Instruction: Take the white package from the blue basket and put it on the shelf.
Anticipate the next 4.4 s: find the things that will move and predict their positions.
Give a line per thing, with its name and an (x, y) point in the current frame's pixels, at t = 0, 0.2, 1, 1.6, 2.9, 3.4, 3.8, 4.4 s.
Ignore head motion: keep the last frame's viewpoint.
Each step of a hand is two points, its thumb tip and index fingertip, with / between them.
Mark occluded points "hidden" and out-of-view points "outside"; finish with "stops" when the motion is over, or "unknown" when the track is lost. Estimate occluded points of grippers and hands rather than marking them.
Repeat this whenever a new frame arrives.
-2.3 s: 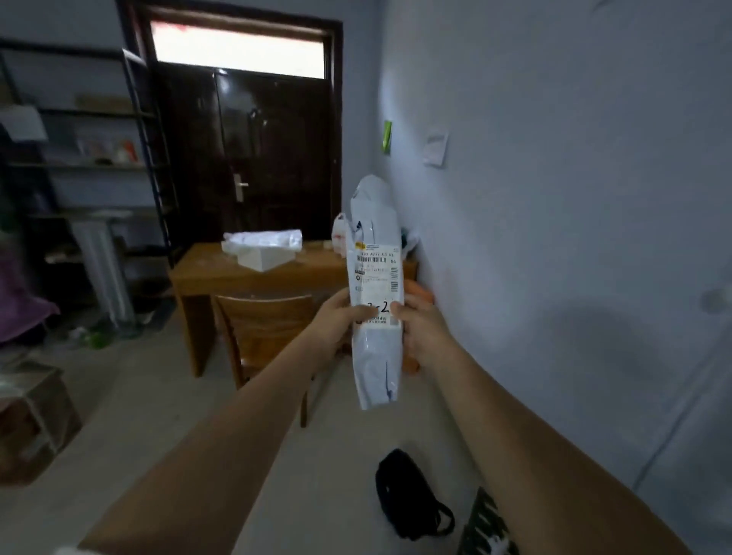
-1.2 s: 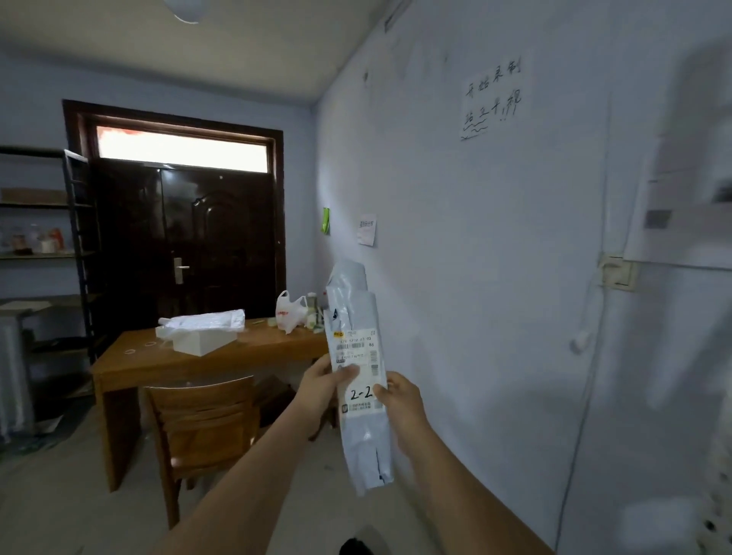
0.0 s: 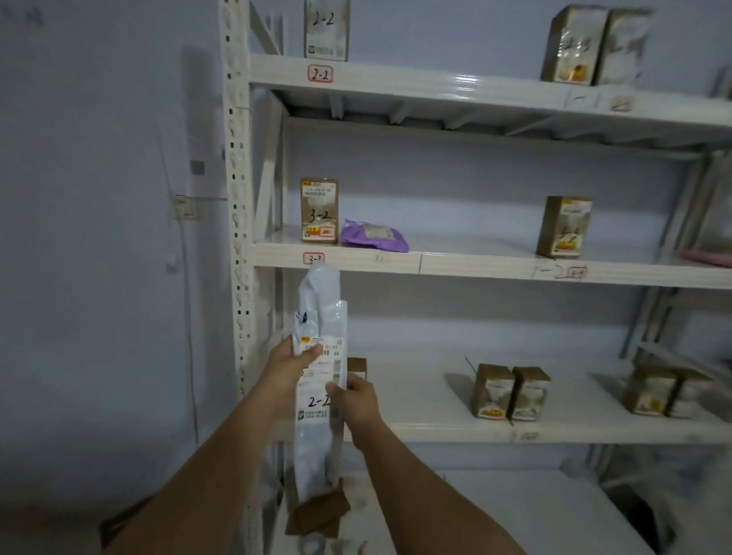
long white plastic package: (320, 383) (376, 372) (434, 308) (413, 334) (572, 384) (631, 333) (574, 243) (427, 81)
left hand: (322, 351)/(320, 345) (380, 344)/(377, 337) (438, 332)/(434, 314) (408, 348)/(410, 332) (575, 393)/(581, 379) (633, 337)/(635, 321) (574, 280)/(567, 259) (420, 126)/(415, 104)
right hand: (329, 389)/(322, 385) (387, 382)/(381, 376) (450, 328)/(442, 319) (424, 346)/(419, 341) (594, 394)/(580, 387) (654, 341)/(645, 337) (590, 255)/(580, 249) (435, 106)/(426, 108)

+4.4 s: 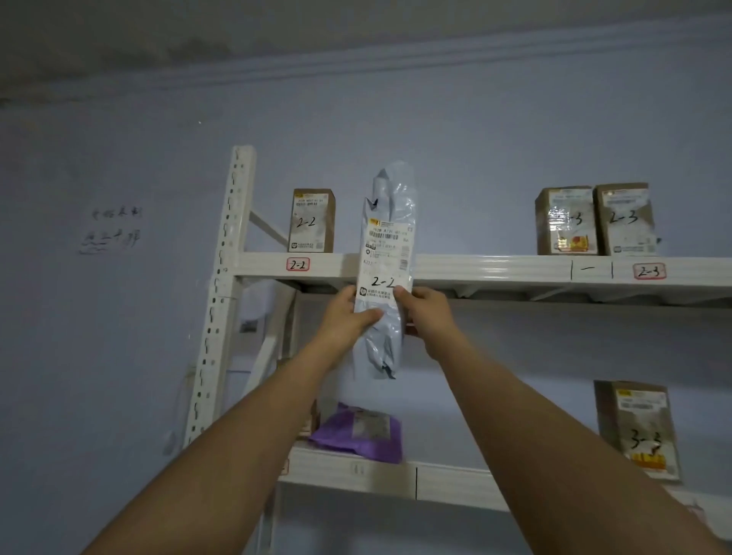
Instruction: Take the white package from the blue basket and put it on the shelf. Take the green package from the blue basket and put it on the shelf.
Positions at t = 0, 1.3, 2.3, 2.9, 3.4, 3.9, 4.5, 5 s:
long white plastic package: (385, 269) (367, 245) (362, 252) hidden hidden hidden hidden hidden
left hand: (379, 313)/(375, 291) (348, 229)/(340, 236) (332, 225)/(337, 237) outside outside outside unknown
right hand: (396, 292)/(391, 293) (380, 236)/(381, 239) (374, 223)/(382, 243) (89, 433)/(94, 446) outside outside unknown

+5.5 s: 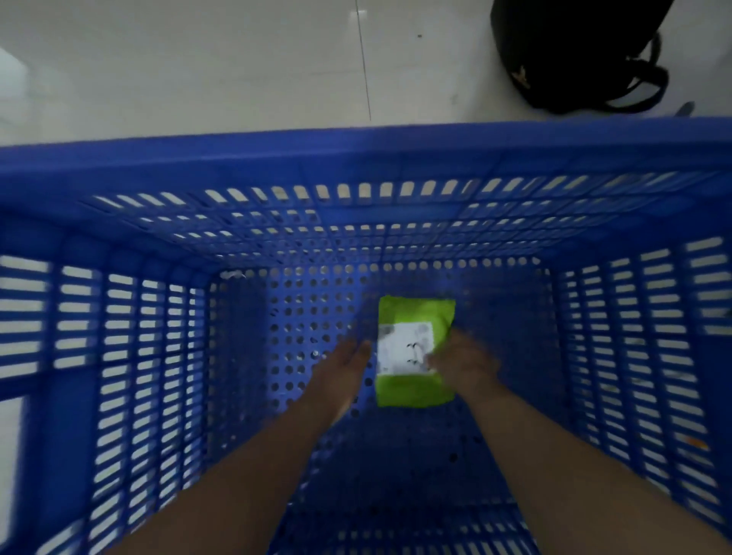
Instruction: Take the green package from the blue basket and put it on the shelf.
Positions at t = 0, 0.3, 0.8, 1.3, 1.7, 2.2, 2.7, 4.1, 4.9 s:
green plastic package: (414, 350) (403, 387) (389, 398) hidden hidden hidden hidden hidden hidden
left hand: (366, 338)/(357, 333) (351, 364)/(344, 361) (319, 407)/(335, 433) unknown
right hand: (427, 358)/(442, 343) (404, 387)/(401, 385) (378, 533)/(371, 409) unknown

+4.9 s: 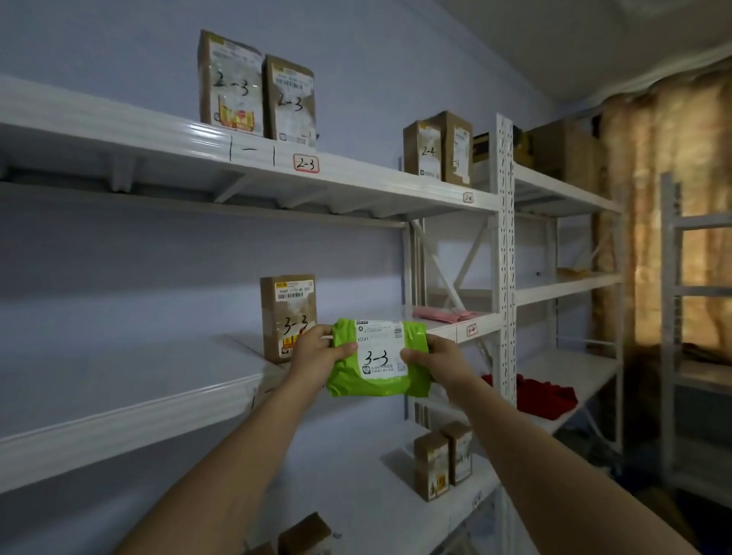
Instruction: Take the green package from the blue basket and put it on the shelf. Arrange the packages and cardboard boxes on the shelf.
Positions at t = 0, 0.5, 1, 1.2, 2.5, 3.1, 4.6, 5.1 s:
green plastic package: (379, 358) (384, 322) (367, 329) (361, 336) (352, 338) (352, 338) (362, 327) (339, 332)
left hand: (356, 349)/(345, 336) (364, 312)/(351, 311) (351, 330)/(338, 326) (350, 333)/(339, 334) (298, 333)/(252, 308) (296, 332)/(266, 322) (385, 318)/(374, 312) (375, 320)/(366, 317)
right hand: (405, 359)/(403, 349) (402, 316)/(404, 311) (369, 323)/(383, 326) (366, 324)/(373, 320) (359, 320)/(357, 320) (371, 317)/(369, 316) (444, 305)/(449, 313) (429, 315)/(422, 310)

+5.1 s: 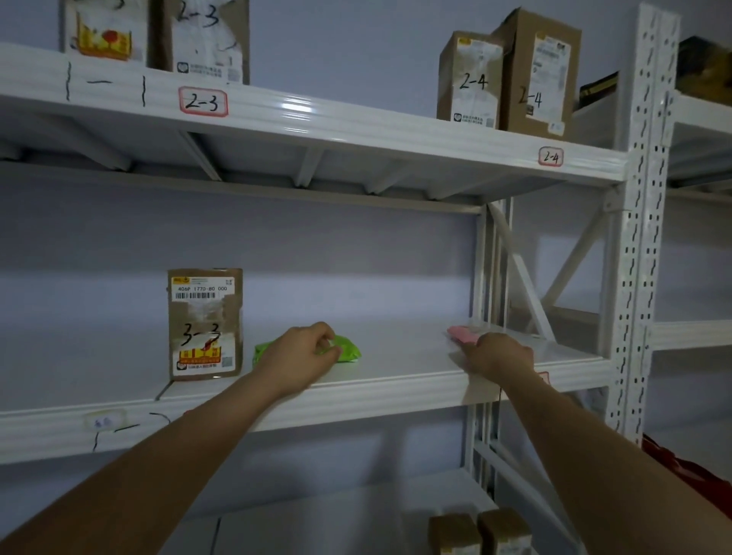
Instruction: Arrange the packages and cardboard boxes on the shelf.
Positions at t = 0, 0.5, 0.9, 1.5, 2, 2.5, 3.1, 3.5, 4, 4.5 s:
pink plastic package: (471, 336) (480, 340) (487, 342) stops
small cardboard box marked 2-4: (470, 80) (470, 80) (470, 80) (470, 80) (474, 82) (454, 80) (459, 82) stops
large cardboard box marked 2-4: (538, 74) (538, 74) (538, 74) (538, 74) (538, 74) (538, 74) (530, 80) (526, 82) (529, 84) (517, 82)
left hand: (339, 345)/(334, 339) (354, 332)/(346, 316) (375, 295)/(367, 280) (462, 201)/(456, 206) (499, 88)/(484, 77) (483, 122)/(455, 101) (512, 92)/(495, 70) (549, 136)/(534, 137) (548, 127)/(539, 133) (439, 44)/(409, 52)
right hand: (459, 346)/(455, 335) (436, 324)/(454, 339) (455, 251)/(471, 271) (532, 130)/(530, 143) (525, 111)/(519, 118) (486, 109)/(478, 121) (560, 102)/(548, 118) (566, 129)/(559, 133) (572, 125)/(561, 144) (502, 81)/(506, 116)

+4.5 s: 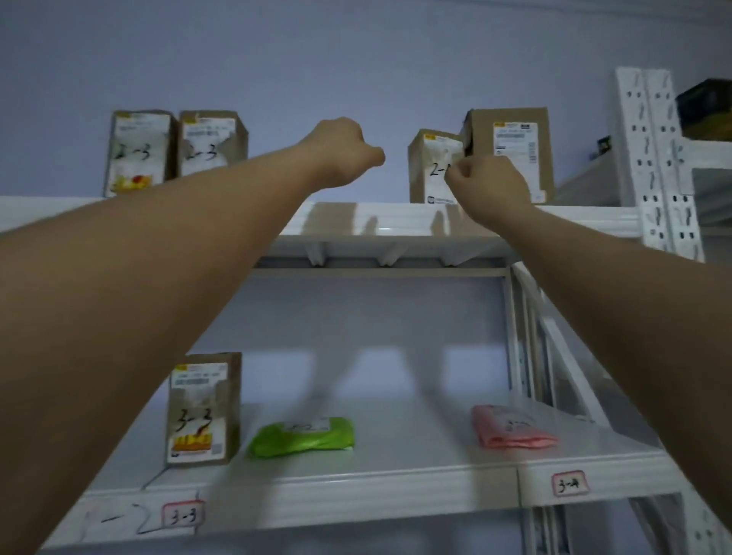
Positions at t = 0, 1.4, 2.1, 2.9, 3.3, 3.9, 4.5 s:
cardboard box marked 2-3 with white label: (213, 145) (210, 157) (189, 158) (165, 155) (169, 156) (106, 154) hidden
cardboard box marked 2-3 with orange sticker: (141, 152) (141, 152) (141, 154) (153, 159) (157, 162) (164, 159) (164, 159)
left hand: (383, 149)/(363, 157) (207, 192)/(200, 200) (104, 183)/(106, 189) (102, 184)/(109, 194) (111, 197)/(116, 204) outside outside
right hand: (457, 166)/(466, 197) (214, 191)/(224, 191) (124, 178)/(147, 185) (155, 178)/(184, 191) (182, 187)/(210, 209) outside/(38, 173) outside

